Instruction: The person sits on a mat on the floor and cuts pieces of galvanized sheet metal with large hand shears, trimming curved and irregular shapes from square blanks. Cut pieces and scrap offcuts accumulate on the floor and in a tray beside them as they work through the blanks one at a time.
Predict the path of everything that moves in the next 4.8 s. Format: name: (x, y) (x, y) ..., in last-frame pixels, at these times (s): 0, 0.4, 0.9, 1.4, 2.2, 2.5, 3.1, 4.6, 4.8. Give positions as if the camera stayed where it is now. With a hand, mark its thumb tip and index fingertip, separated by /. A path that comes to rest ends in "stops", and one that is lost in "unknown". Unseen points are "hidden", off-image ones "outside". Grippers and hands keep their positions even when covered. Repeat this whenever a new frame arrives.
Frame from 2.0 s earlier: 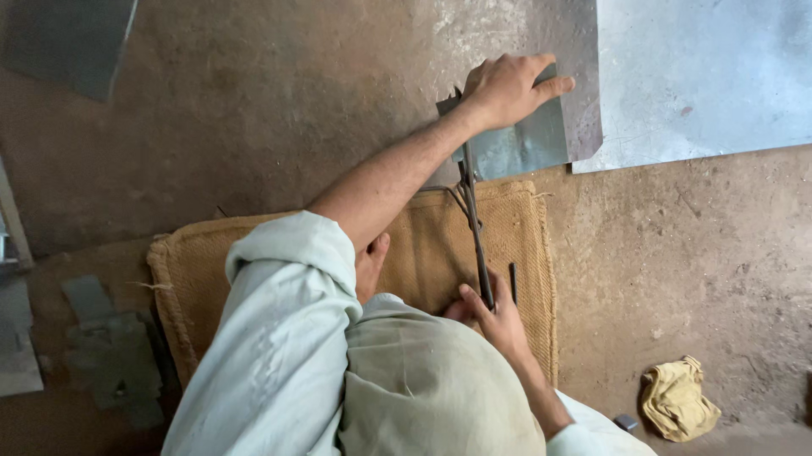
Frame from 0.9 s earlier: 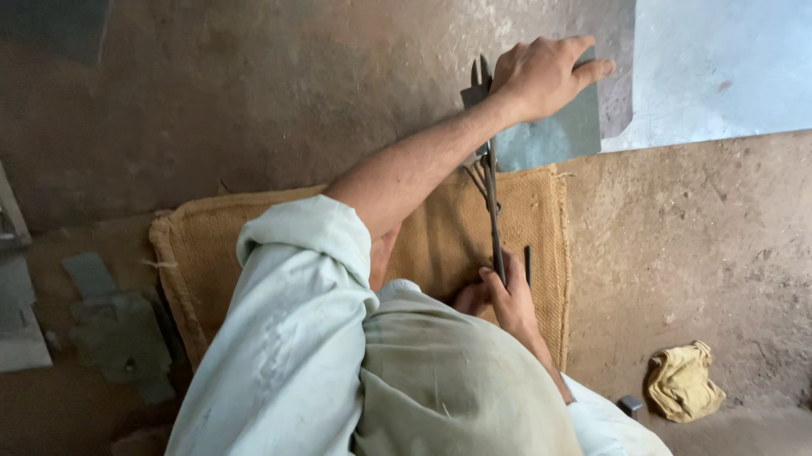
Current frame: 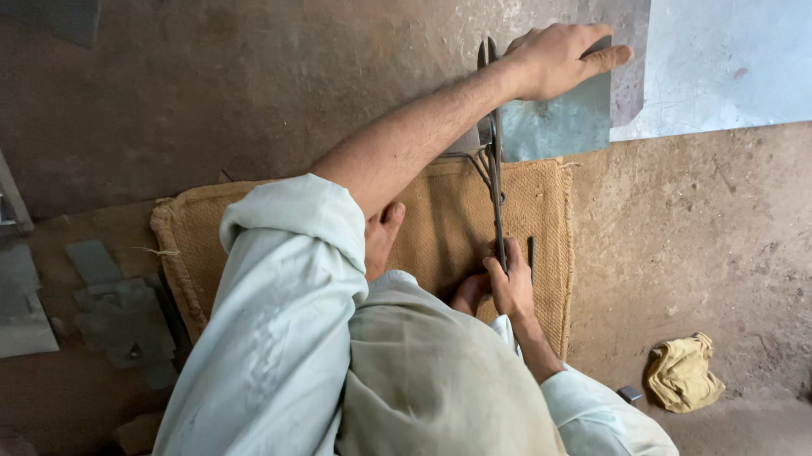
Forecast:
square galvanized sheet metal blank: (553, 104) (525, 60) (511, 58) (505, 64) (500, 71) (501, 78) stops
left hand: (625, 60)/(607, 32) outside (491, 15)/(496, 2) (477, 25)/(491, 9) (469, 33)/(481, 19) (476, 32)/(489, 18) (473, 37)/(486, 22) (466, 39)/(482, 23) (469, 33)/(481, 16)
right hand: (489, 260)/(493, 247) (491, 261)/(494, 248) (492, 263)/(495, 250) (498, 274)/(501, 250) (493, 259)/(498, 248) (495, 265)/(499, 246) (491, 262)/(494, 245) (486, 260)/(490, 251) (485, 256)/(489, 250)

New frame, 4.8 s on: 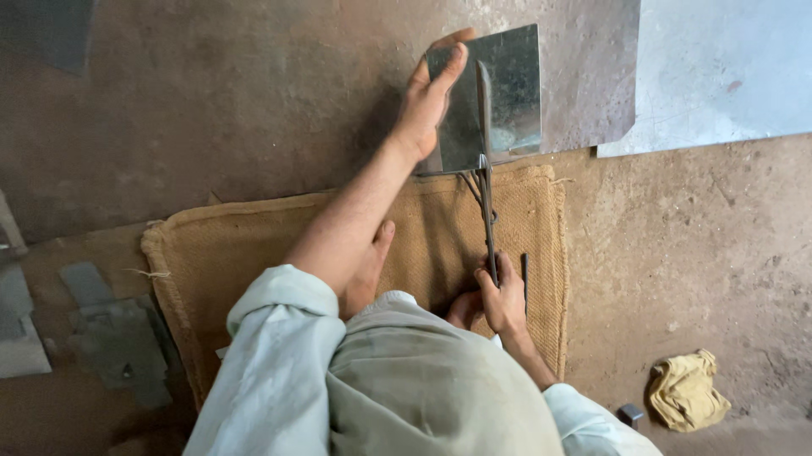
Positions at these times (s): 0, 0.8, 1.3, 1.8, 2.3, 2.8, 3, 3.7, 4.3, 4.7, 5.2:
large iron hand shears: (486, 171) (488, 171) (494, 172) (490, 174) (499, 167) (504, 168) (503, 167) (500, 168) (502, 176) (497, 173) (495, 175)
square galvanized sheet metal blank: (488, 99) (476, 99) (489, 104) (472, 121) (470, 134) (479, 135) (475, 140) (476, 138) (478, 150) stops
left hand: (459, 54)/(470, 36) (444, 101)/(438, 69) (455, 83)/(481, 28) (441, 127)/(432, 91) (466, 178)/(457, 178) (475, 208)/(477, 138) (488, 213)/(476, 144) (485, 221)/(479, 145) (479, 226)/(475, 164) (473, 226)/(473, 162) (446, 239)/(464, 163)
right hand: (481, 271)/(485, 264) (482, 271)/(487, 261) (490, 272)/(495, 265) (486, 275)/(490, 262) (486, 259)/(508, 259) (486, 261)/(484, 265) (483, 259)/(483, 268) (487, 259)/(487, 267) (485, 281)/(489, 276) stops

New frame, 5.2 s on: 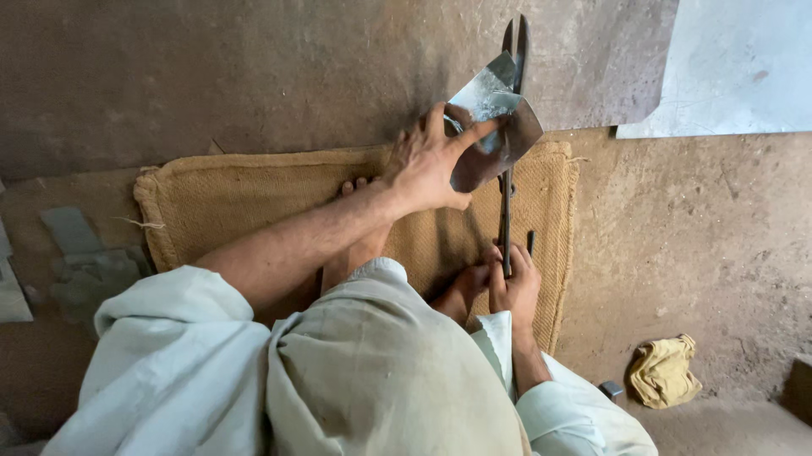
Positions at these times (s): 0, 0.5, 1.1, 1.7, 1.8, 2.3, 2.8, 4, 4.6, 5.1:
square galvanized sheet metal blank: (494, 120) (486, 127) (476, 113) (476, 110) (475, 113) (490, 80) (492, 76) (484, 114) (485, 138) (488, 147)
left hand: (456, 209)/(483, 131) (443, 200)/(486, 132) (417, 149)/(489, 130) (433, 95)/(492, 122) (413, 127)/(481, 130) (434, 55)/(476, 108) (451, 102)/(500, 53) (488, 98)/(454, 61) (487, 121)/(454, 122) (481, 130)/(459, 150)
right hand: (495, 252)/(496, 248) (494, 268)/(490, 257) (496, 274)/(493, 256) (496, 274)/(494, 252) (496, 274)/(491, 254) (494, 270)/(486, 269) (495, 264)/(493, 259) (496, 251)/(495, 258) (496, 259)/(486, 258) (493, 261)/(493, 252)

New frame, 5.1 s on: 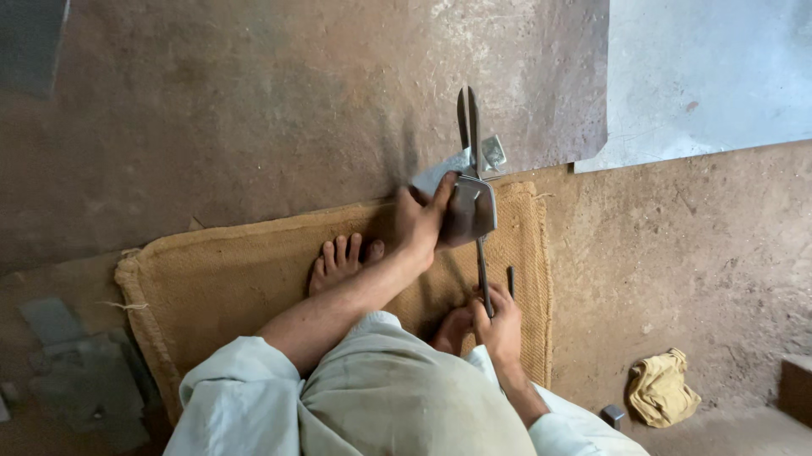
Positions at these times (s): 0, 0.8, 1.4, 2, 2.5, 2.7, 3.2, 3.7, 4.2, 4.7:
square galvanized sheet metal blank: (457, 194) (435, 186) (419, 159) (416, 154) (424, 134) (426, 146) (431, 140) (432, 146) (438, 157) (434, 166)
left hand: (448, 179)/(431, 198) (439, 170)/(394, 148) (438, 155)/(405, 100) (425, 185)/(421, 190) (411, 160)/(372, 122) (418, 172)/(377, 129) (417, 166)/(380, 111) (420, 173)/(385, 120) (434, 193)/(393, 156) (430, 206)/(389, 163)
right hand: (477, 300)/(476, 290) (476, 299)/(480, 278) (475, 295)/(479, 277) (482, 296)/(491, 270) (478, 291)/(483, 277) (482, 306)/(484, 285) (480, 300)/(483, 283) (485, 299)/(489, 284) (481, 288)/(486, 279) (481, 300)/(480, 288)

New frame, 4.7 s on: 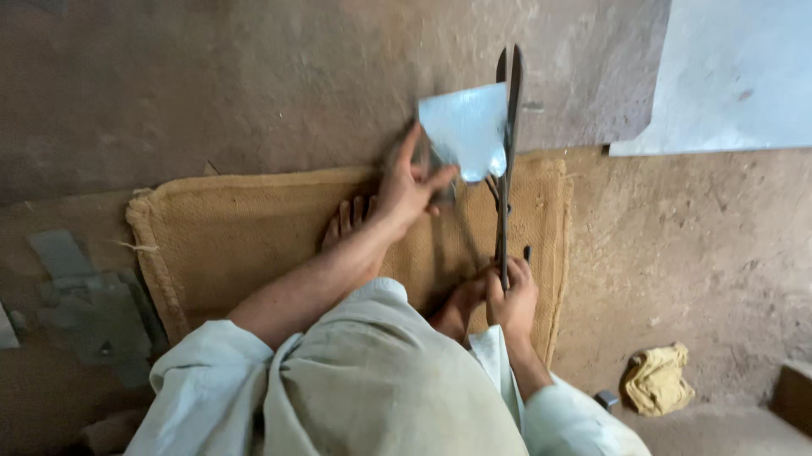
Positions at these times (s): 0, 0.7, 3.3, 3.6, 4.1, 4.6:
square galvanized sheet metal blank: (464, 132) (461, 101) (507, 87) (499, 89) (496, 106) (489, 134)
left hand: (455, 174)/(415, 125) (440, 128)/(441, 50) (507, 119)/(516, 18) (504, 99)/(484, 21) (503, 109)/(487, 51) (492, 131)/(466, 145)
right hand: (495, 276)/(495, 264) (497, 278)/(492, 258) (494, 263)/(491, 267) (494, 264)/(489, 266) (496, 265)/(489, 272) (493, 255)/(494, 257)

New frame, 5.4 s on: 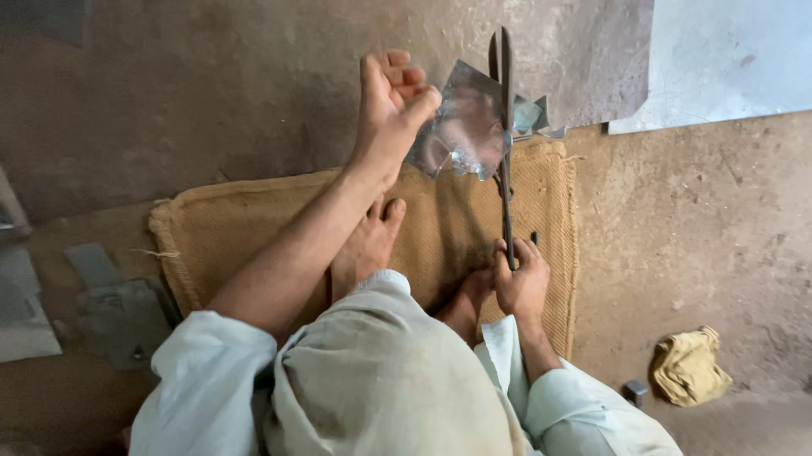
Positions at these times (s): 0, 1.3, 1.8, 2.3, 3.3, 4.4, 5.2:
square galvanized sheet metal blank: (462, 124) (477, 123) (473, 107) (472, 108) (466, 102) (492, 77) (492, 80)
left hand: (437, 98)/(407, 61) (484, 163)/(447, 92) (507, 168)/(429, 90) (485, 176)/(433, 78) (482, 143)/(482, 159) (488, 119)/(468, 108) (483, 127)/(468, 135)
right hand: (499, 244)/(505, 252) (496, 248)/(503, 246) (491, 253)/(496, 242) (489, 260)/(492, 250) (507, 265)/(494, 261) (498, 253)/(498, 253) (500, 262)/(496, 261)

